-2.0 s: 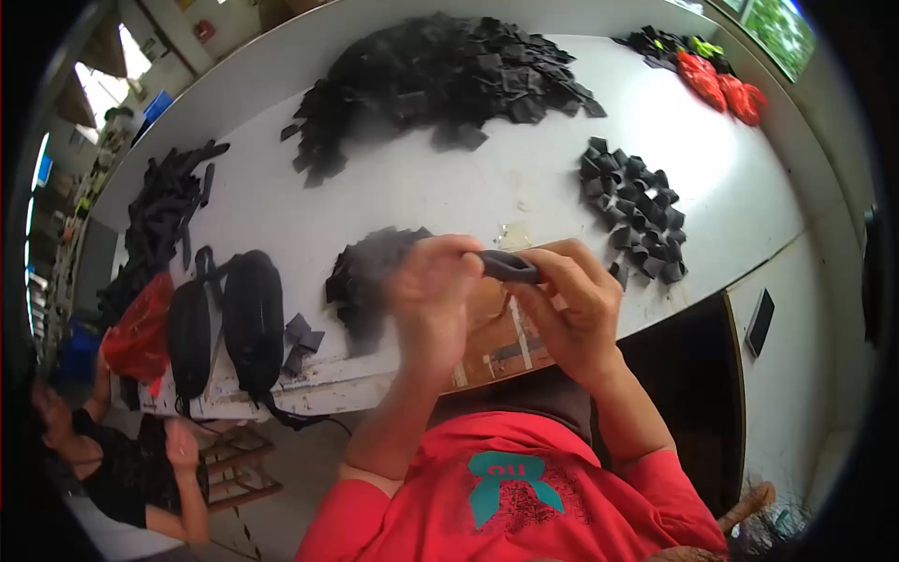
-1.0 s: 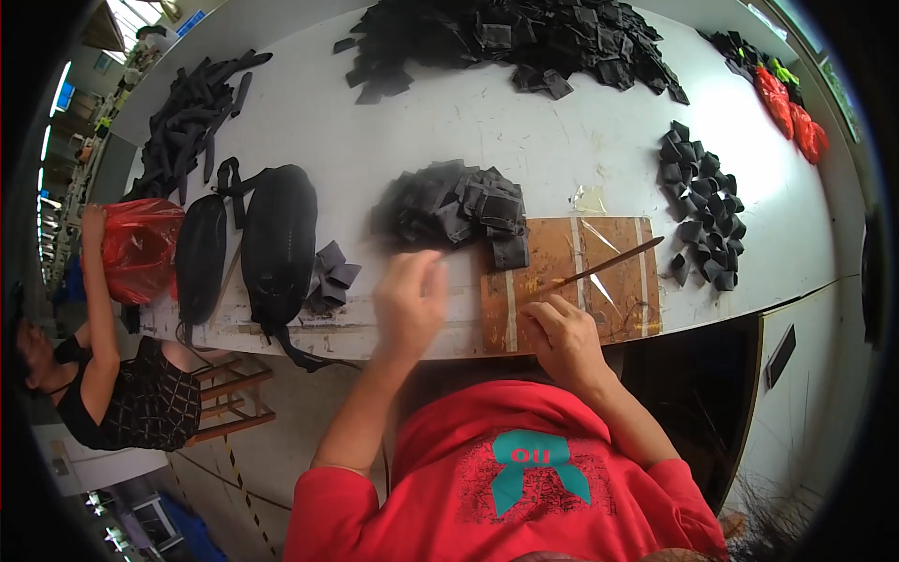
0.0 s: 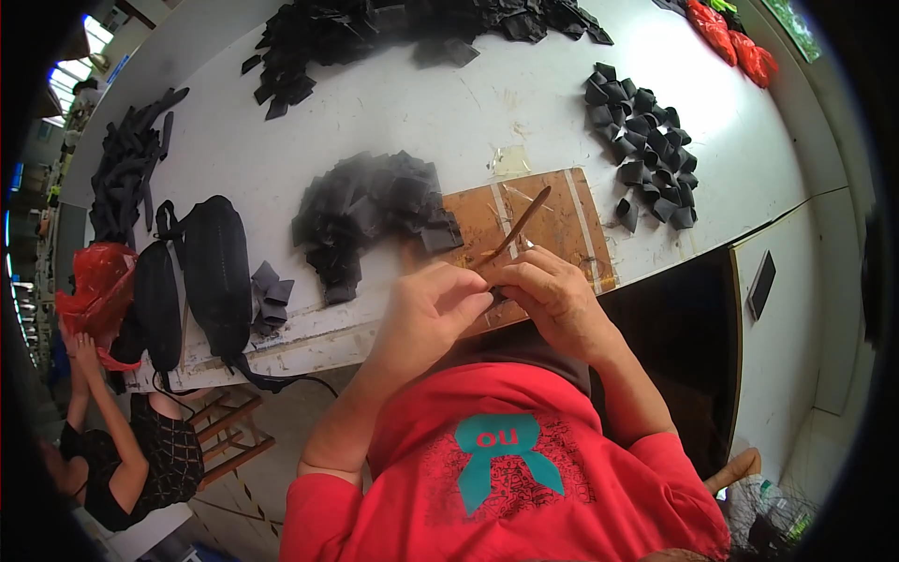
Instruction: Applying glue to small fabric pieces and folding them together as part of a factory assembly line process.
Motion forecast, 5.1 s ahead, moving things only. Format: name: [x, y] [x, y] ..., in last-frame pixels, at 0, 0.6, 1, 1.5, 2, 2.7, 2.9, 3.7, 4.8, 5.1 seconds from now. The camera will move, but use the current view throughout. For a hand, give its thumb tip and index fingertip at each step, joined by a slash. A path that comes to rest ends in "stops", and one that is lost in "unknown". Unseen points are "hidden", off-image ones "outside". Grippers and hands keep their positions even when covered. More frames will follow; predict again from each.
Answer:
black fabric piece: [494, 292] [488, 279] [501, 260] [513, 270] [509, 217] [493, 208] [498, 205] [493, 210] [508, 214] [499, 209]
left hand: [482, 296]/[479, 289] [486, 284]/[487, 286] [488, 278]/[478, 253] [491, 269]/[503, 228] [498, 192]/[477, 143] [460, 199]/[468, 183] [493, 195]/[493, 169] [533, 208]/[525, 195] [512, 205]/[515, 198] [497, 193]/[509, 185]
right hand: [508, 295]/[500, 282] [496, 300]/[510, 282] [514, 277]/[519, 266] [539, 231]/[531, 266] [536, 183]/[527, 199] [539, 223]/[543, 202] [542, 225]/[548, 202] [524, 216]/[542, 201] [515, 224]/[537, 215] [514, 215]/[531, 197]

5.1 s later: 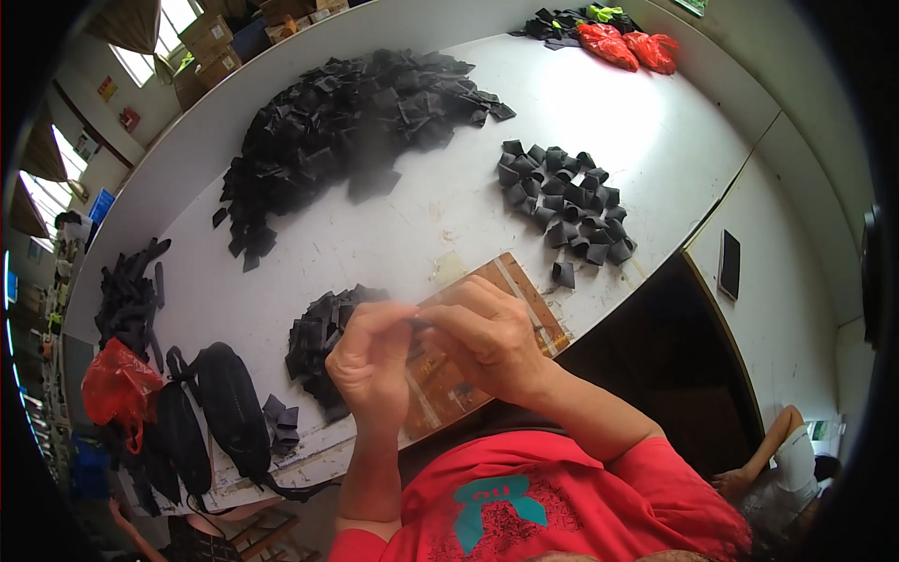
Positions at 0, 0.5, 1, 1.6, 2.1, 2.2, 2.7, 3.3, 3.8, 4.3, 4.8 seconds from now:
black fabric piece: [420, 327] [400, 330] [539, 251] stops
black fabric piece: hidden hidden hidden [396, 371] [396, 366] [396, 365] [396, 359] [421, 362] [424, 364] [443, 383] [471, 385]
left hand: [404, 323]/[411, 314] [412, 340]/[416, 345] [396, 374]/[390, 369] [386, 375]/[380, 379] [395, 386]/[396, 381] [398, 383]/[399, 379] [400, 376]/[397, 376] [408, 377]/[410, 372] [410, 374]/[408, 371] [428, 395]/[422, 390] [446, 402]/[439, 386]
right hand: [428, 332]/[434, 315] [428, 335]/[432, 316] [542, 268]/[550, 258] [534, 298]/[539, 284] [524, 305]/[526, 294] [521, 307]/[524, 295] [517, 304]/[521, 296] [586, 359]/[578, 341] outside [493, 447]/[492, 438] [469, 375]/[465, 380]

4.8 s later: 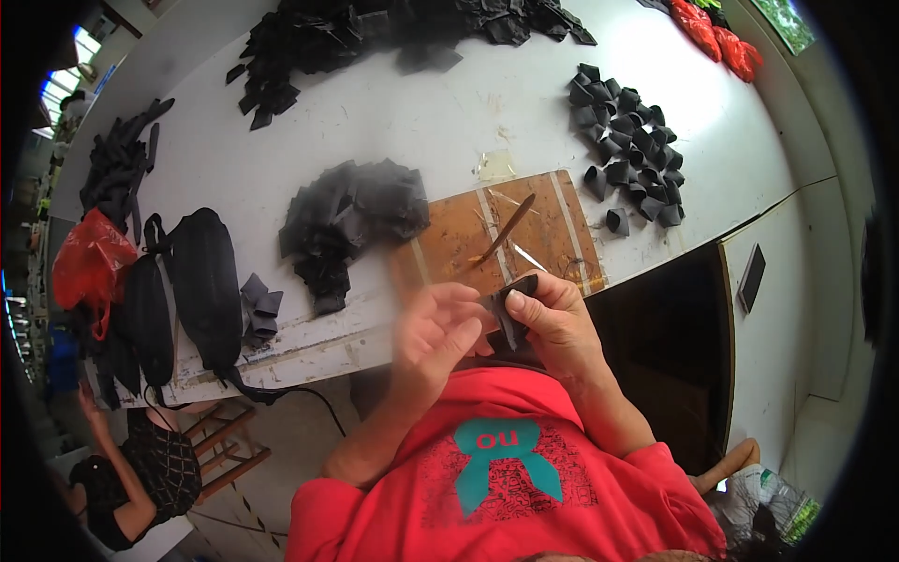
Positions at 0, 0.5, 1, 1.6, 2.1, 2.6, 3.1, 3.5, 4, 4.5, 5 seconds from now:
black fabric piece: [511, 308] [501, 319] [482, 306] [486, 299] [490, 235] [485, 226] [456, 209] [478, 223] [589, 143] stops
left hand: [478, 322]/[473, 299] [481, 324]/[487, 324] [478, 312]/[475, 309] [462, 295]/[463, 282] [456, 219]/[483, 196] [470, 220]/[466, 190] [427, 205]/[435, 193] [468, 229]/[467, 208] [439, 217]/[420, 204] [386, 254]/[386, 250] [416, 299]/[411, 292]
right hand: [512, 295]/[503, 299] [500, 309]/[499, 293] [488, 314]/[491, 303] [515, 297]/[506, 309] [522, 186]/[517, 235] [507, 185]/[509, 212] [499, 235]/[521, 205] [517, 240]/[526, 220] [583, 186]/[586, 179] [494, 295]/[490, 282] [462, 307]/[463, 291]

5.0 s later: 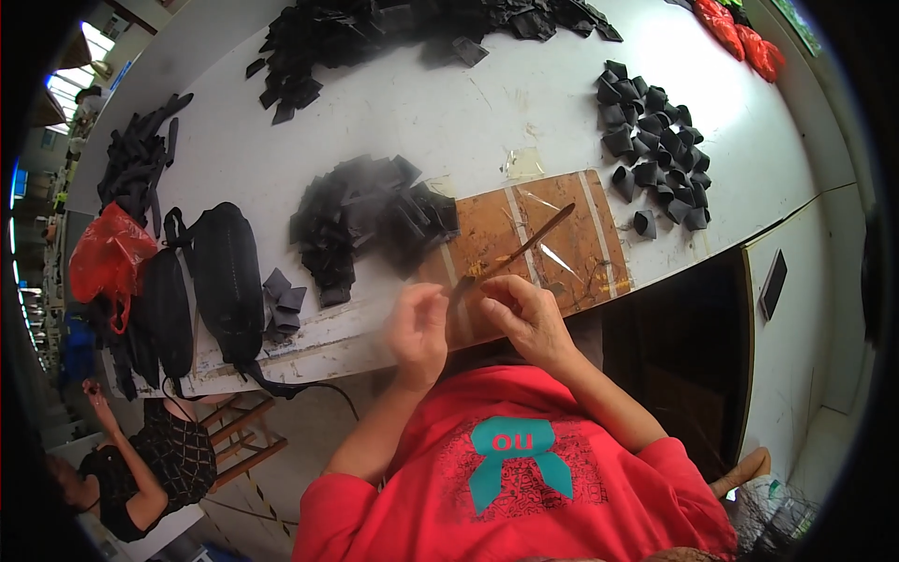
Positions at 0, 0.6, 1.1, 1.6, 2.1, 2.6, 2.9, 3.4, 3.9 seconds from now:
black fabric piece: [458, 292] [488, 296] [494, 308] [508, 313] [530, 302] [535, 231] [515, 213] [531, 219] [514, 224]
left hand: [442, 296]/[437, 288] [484, 313]/[473, 305] [490, 308]/[489, 304] [497, 315]/[491, 294] [507, 280]/[516, 243] [523, 201]/[514, 156] [479, 208]/[487, 191] [518, 212]/[526, 185] [517, 225]/[525, 201]
right hand: [488, 305]/[489, 288] [493, 308]/[503, 302] [498, 324]/[506, 304] [516, 305]/[515, 300] [566, 253]/[559, 284] [551, 223]/[562, 204] [532, 246]/[564, 200] [537, 252]/[554, 220] [540, 237]/[554, 218]

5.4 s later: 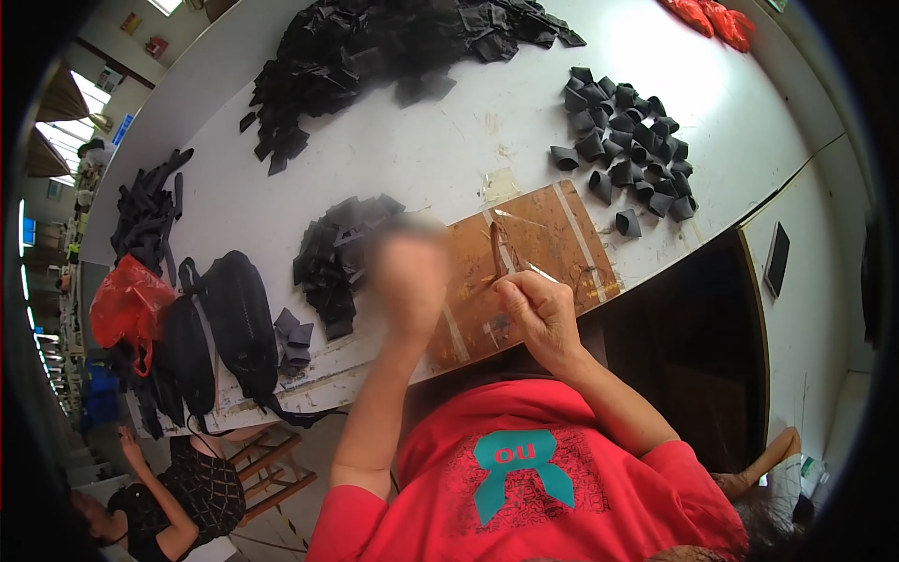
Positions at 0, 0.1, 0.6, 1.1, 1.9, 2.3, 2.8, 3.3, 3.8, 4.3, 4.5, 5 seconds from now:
black fabric piece: [417, 225] [418, 226] [424, 232] [476, 281] [506, 319] [483, 276] [496, 256] [502, 255] [470, 241] stops
left hand: [431, 252]/[430, 249] [436, 263]/[434, 256] [413, 241]/[414, 239] [461, 290]/[459, 287] [479, 318]/[463, 289] [458, 269]/[441, 255] [469, 257]/[471, 227] [479, 241]/[458, 196] [426, 245]/[423, 239] [427, 249]/[427, 250] [465, 252]/[462, 238] [471, 255]/[478, 257]
right hand: [505, 288]/[501, 288] [502, 288]/[499, 291] [495, 295]/[497, 292] [486, 301]/[485, 287] [518, 280]/[522, 314] [500, 251]/[504, 284] [500, 214]/[508, 257] [506, 218]/[517, 212] [494, 257]/[505, 234] [500, 251]/[501, 235] [499, 257]/[503, 237] [499, 248]/[511, 244]

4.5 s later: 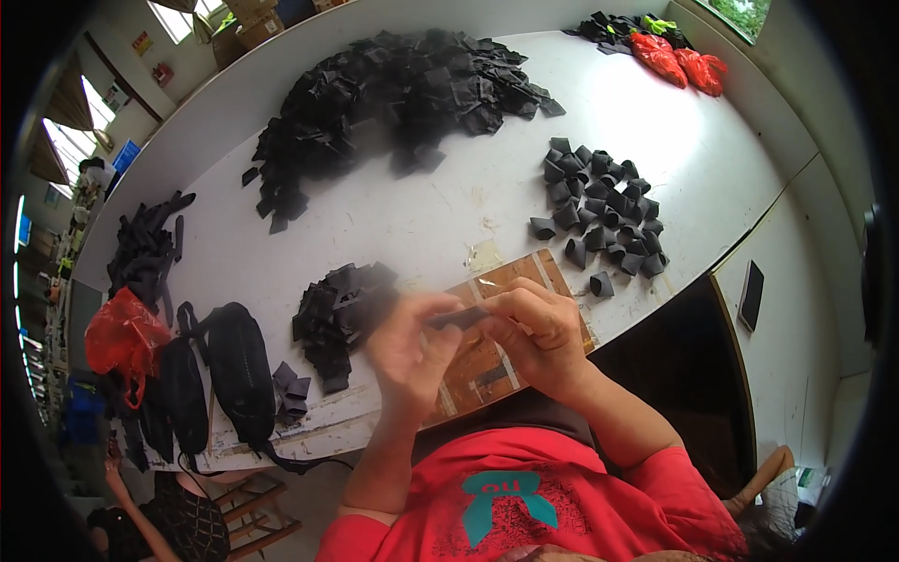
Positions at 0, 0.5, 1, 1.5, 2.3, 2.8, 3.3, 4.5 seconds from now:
black fabric piece: [458, 318] [457, 314] [556, 241] stops
black fabric piece: hidden hidden [412, 328] [431, 342] [457, 358] [475, 360] [482, 369] [463, 315]
left hand: [455, 319]/[453, 308] [460, 321]/[466, 323] [418, 336]/[405, 325] [416, 362]/[424, 348] [453, 375]/[451, 373] [463, 369]/[452, 359] [462, 368]/[456, 355] [424, 318]/[431, 303]
right hand: [484, 323]/[487, 307] [484, 315]/[493, 312] [577, 267]/[588, 257] [466, 363]/[464, 351] [473, 364]/[485, 348] [484, 360]/[486, 356] [493, 350]/[489, 368] [482, 321]/[488, 306]

